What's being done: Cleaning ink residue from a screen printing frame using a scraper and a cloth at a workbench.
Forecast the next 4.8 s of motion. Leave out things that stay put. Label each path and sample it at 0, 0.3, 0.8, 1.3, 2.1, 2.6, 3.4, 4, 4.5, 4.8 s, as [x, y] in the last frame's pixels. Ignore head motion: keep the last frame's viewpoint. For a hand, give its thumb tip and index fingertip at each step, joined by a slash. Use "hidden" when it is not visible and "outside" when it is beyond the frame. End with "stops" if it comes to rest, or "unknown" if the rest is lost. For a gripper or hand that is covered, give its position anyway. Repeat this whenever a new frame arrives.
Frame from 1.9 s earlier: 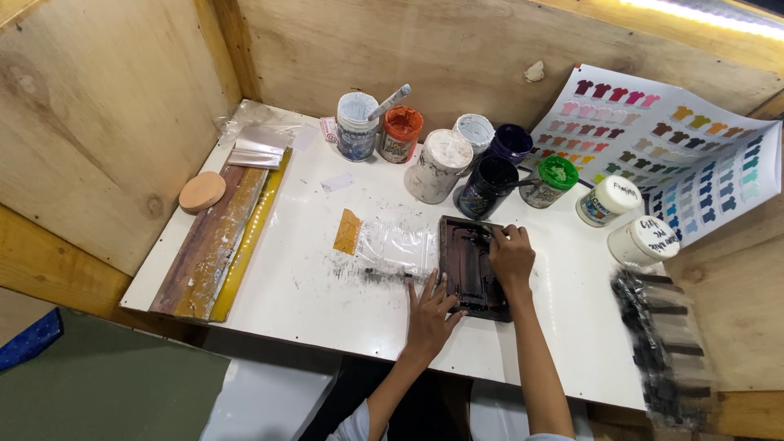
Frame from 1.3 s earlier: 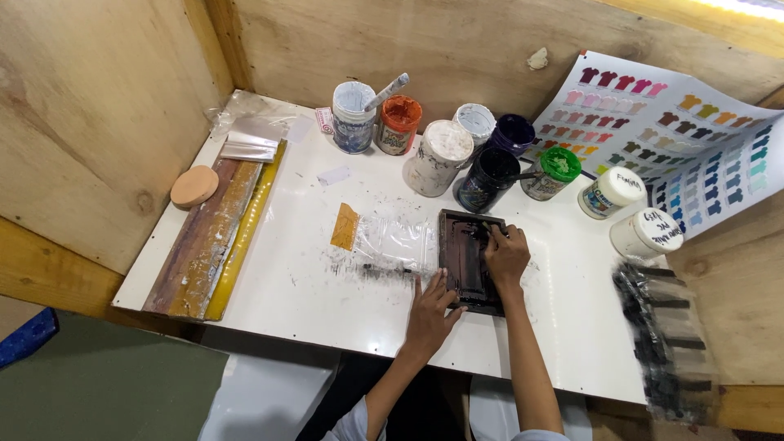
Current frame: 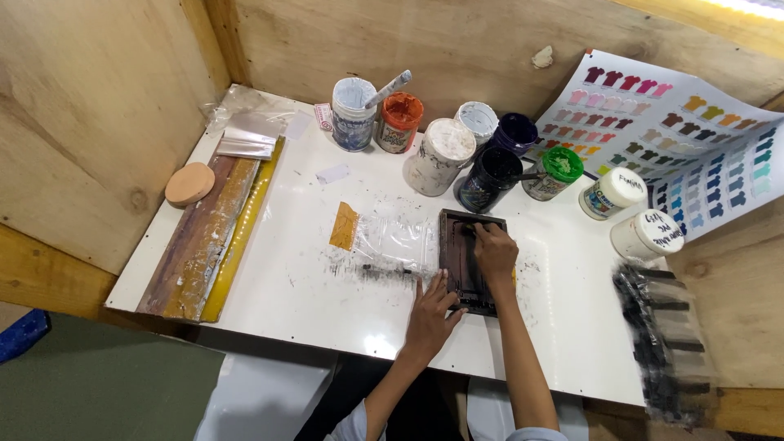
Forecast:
small ink-stained yellow scraper: [470, 229] [464, 227] [460, 232] [466, 253] [484, 232] [476, 232] [471, 260] [469, 290] [476, 256] [478, 222]
right hand: [481, 231]/[475, 226] [471, 227]/[466, 222] [476, 231]/[464, 229] [485, 256]/[471, 251] [494, 236]/[493, 228] [485, 232]/[479, 227] [488, 265]/[475, 259] [489, 293]/[474, 286] [483, 259]/[487, 247] [481, 228]/[479, 215]

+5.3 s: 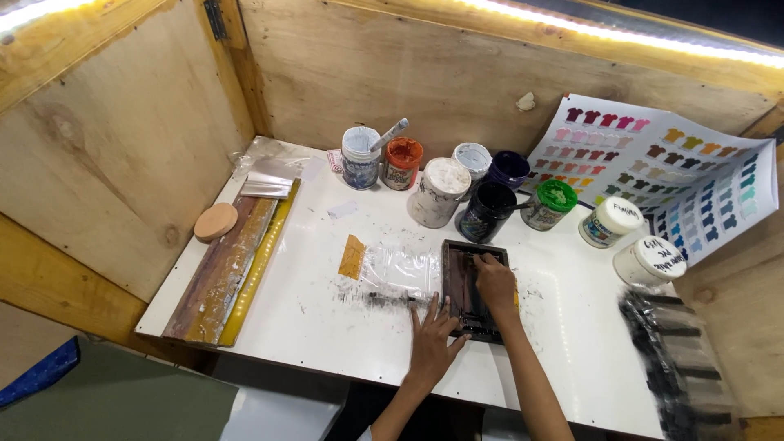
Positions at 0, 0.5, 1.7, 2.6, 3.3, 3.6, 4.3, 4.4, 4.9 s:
small ink-stained yellow scraper: [472, 261] [468, 283] [479, 263] [473, 297] [477, 320] [479, 266] [472, 277] [471, 284] [472, 317]
right hand: [486, 269]/[474, 255] [485, 293]/[472, 279] [488, 262]/[485, 256] [490, 303]/[476, 296] [489, 317]/[484, 313] [486, 270]/[485, 264] [486, 282]/[475, 274] [486, 292]/[475, 283] [489, 323]/[478, 318]

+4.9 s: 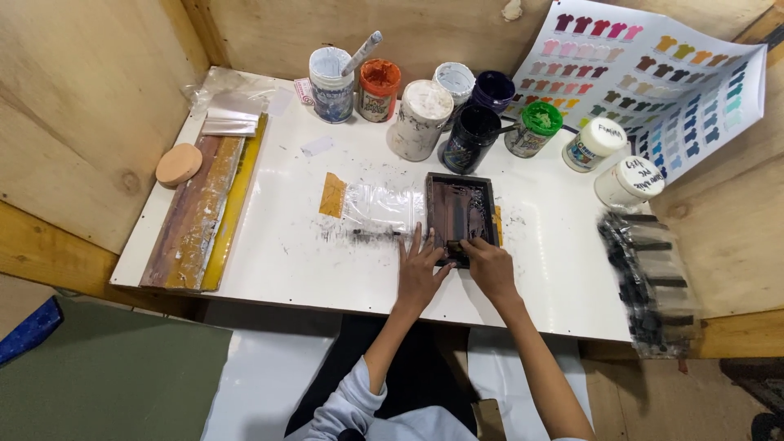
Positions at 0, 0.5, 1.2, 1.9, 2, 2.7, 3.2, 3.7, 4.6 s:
small ink-stained yellow scraper: [456, 246] [483, 208] [462, 202] [469, 199] [466, 198] [448, 196] [450, 221] [453, 247] [459, 207]
right hand: [472, 250]/[461, 247] [485, 208]/[491, 207] [464, 213]/[465, 206] [475, 194]/[476, 197] [471, 191]/[472, 195] [463, 202]/[449, 191] [467, 226]/[454, 215] [473, 253]/[459, 241] [475, 215]/[464, 203]

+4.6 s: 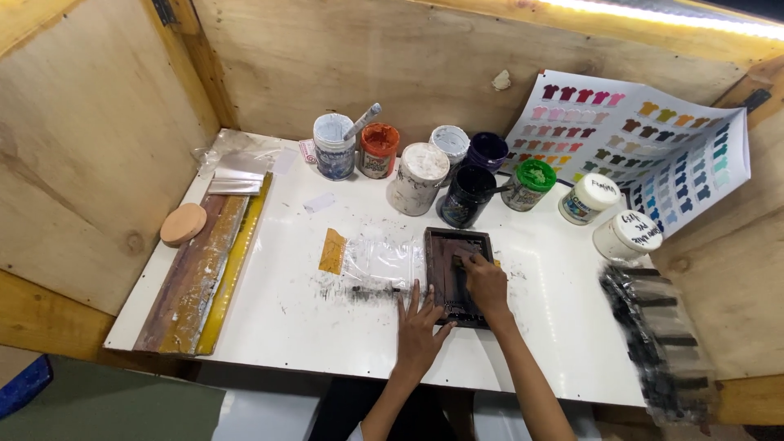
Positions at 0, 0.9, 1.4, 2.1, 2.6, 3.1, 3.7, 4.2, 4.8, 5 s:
small ink-stained yellow scraper: [458, 261] [459, 303] [467, 269] [462, 287] [458, 256] [458, 222] [473, 223] [482, 231] [510, 256] [511, 259]
left hand: [454, 323]/[443, 322] [455, 322]/[445, 319] [455, 322]/[444, 321] [454, 323]/[444, 315] [455, 323]/[445, 320] [456, 324]/[445, 321] [455, 323]/[445, 320] [454, 324]/[443, 324] [452, 324]/[444, 323] [452, 318]/[445, 295]
right hand: [474, 269]/[463, 257] [474, 301]/[467, 288] [474, 279]/[473, 270] [471, 306]/[467, 292] [468, 282]/[467, 274] [465, 259]/[463, 250] [462, 249]/[460, 240] [465, 239]/[458, 230] [471, 240]/[480, 223] [493, 260]/[503, 254]

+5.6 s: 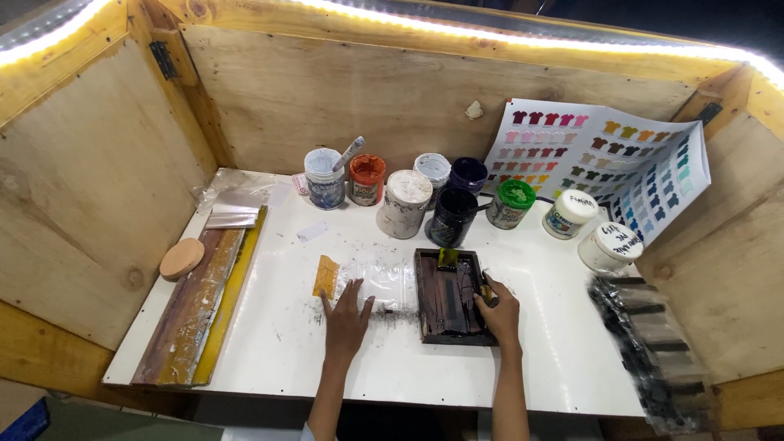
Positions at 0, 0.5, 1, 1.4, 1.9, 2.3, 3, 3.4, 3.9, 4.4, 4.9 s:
small black screen printing frame: [453, 296] [453, 296] [456, 293] [489, 296] [472, 301] [420, 287] stops
small ink-stained yellow scraper: [448, 258] [448, 258] [448, 258] [448, 258] [448, 258] [448, 258] [448, 258] [448, 258] [448, 258] [448, 258] [402, 239]
left hand: [373, 296]/[363, 281] [364, 296]/[357, 279] [358, 299]/[353, 278] [358, 299]/[354, 279] [354, 299]/[352, 279] [353, 299]/[350, 278] [354, 299]/[352, 279] [363, 299]/[363, 279] [392, 316]/[381, 288] [408, 325]/[386, 283] [423, 332]/[396, 281]
right hand: [476, 295]/[485, 275] [478, 295]/[483, 276] [480, 294]/[484, 276] [513, 302]/[526, 284] [499, 300]/[508, 279] [447, 285]/[446, 265] [443, 286]/[445, 265] [494, 280]/[498, 270] [508, 290]/[510, 279] [478, 279]/[477, 270] [424, 253]/[418, 238]

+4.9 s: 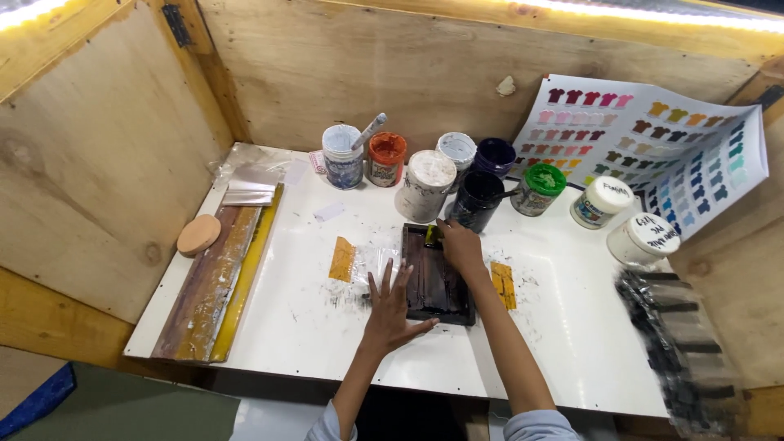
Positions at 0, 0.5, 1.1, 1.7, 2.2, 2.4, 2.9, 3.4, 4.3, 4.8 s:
small ink-stained yellow scraper: [432, 234] [434, 241] [440, 239] [431, 247] [431, 264] [430, 275] [431, 288] [430, 295] stops
right hand: [442, 239]/[436, 223] [444, 243]/[440, 235] [440, 239]/[439, 233] [443, 256]/[435, 245] [445, 276]/[434, 263] [447, 285]/[435, 272] [449, 302]/[435, 288] [450, 307]/[435, 292] [448, 297]/[440, 291] [442, 296]/[437, 287]

